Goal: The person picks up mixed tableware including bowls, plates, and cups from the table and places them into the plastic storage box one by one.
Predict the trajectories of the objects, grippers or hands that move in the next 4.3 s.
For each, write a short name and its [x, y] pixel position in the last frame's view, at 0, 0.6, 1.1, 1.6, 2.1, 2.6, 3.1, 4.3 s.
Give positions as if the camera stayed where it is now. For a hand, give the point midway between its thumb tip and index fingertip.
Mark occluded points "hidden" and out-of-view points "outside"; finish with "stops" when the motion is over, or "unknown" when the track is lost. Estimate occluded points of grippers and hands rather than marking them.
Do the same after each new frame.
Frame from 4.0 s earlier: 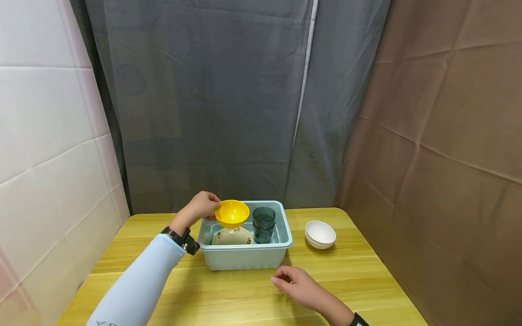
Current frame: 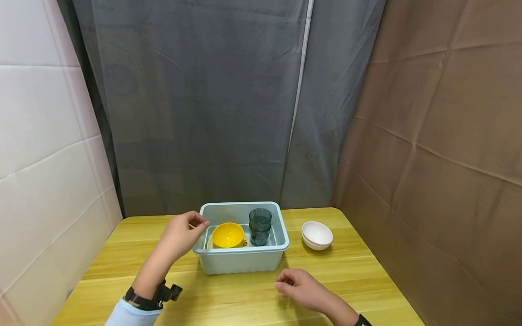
left hand: [213, 226] [212, 262] [213, 278] [213, 282] [211, 284] [213, 287] [212, 288] [210, 289]
right hand: [282, 287] [283, 284] [284, 283] [286, 281] [325, 241] [332, 228] [332, 232] [336, 226]

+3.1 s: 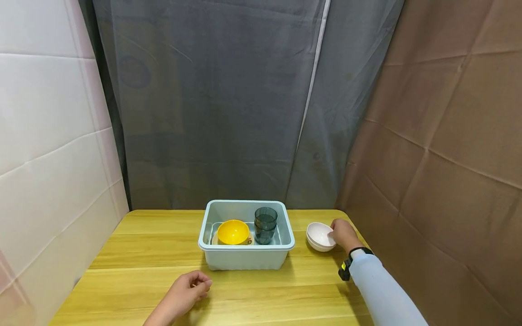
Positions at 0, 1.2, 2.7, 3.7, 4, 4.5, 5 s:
white bowl: [321, 235] [322, 235] [323, 232] [275, 260] [261, 269] [245, 271] [237, 271]
left hand: [217, 284] [214, 285] [209, 274] [223, 267] [228, 266] [232, 258] [230, 259]
right hand: [337, 234] [340, 228] [338, 227] [290, 250] [276, 256] [262, 261] [256, 261]

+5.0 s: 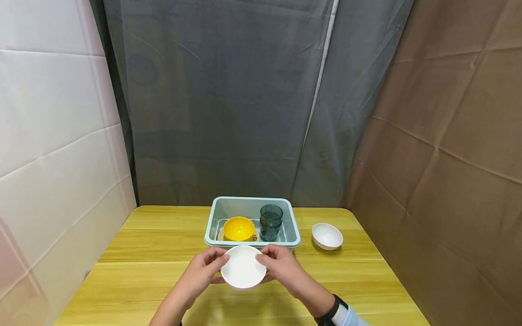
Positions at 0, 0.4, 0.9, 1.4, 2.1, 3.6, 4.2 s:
white bowl: [243, 267] [243, 268] [242, 269] [239, 267] [233, 230] [238, 218] [240, 221]
left hand: [236, 256] [236, 259] [235, 260] [231, 258] [226, 222] [235, 210] [232, 215]
right hand: [261, 257] [262, 259] [261, 259] [266, 259] [277, 277] [284, 288] [287, 289]

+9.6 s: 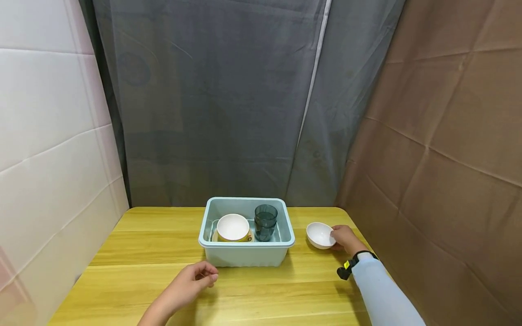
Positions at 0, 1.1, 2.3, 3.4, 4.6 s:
white bowl: [321, 235] [323, 237] [279, 261] [243, 271] [239, 272]
left hand: [224, 276] [221, 275] [227, 269] [234, 262] [231, 264]
right hand: [338, 233] [338, 233] [292, 250] [260, 261] [258, 263]

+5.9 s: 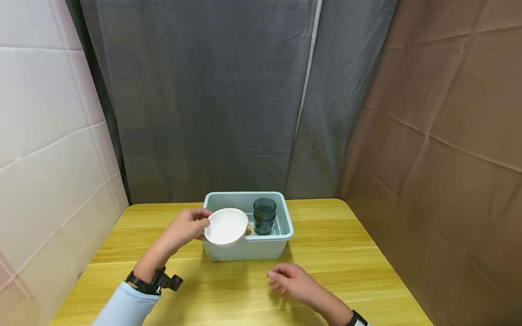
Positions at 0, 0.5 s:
white bowl: [226, 227] [230, 208]
left hand: [218, 221] [223, 202]

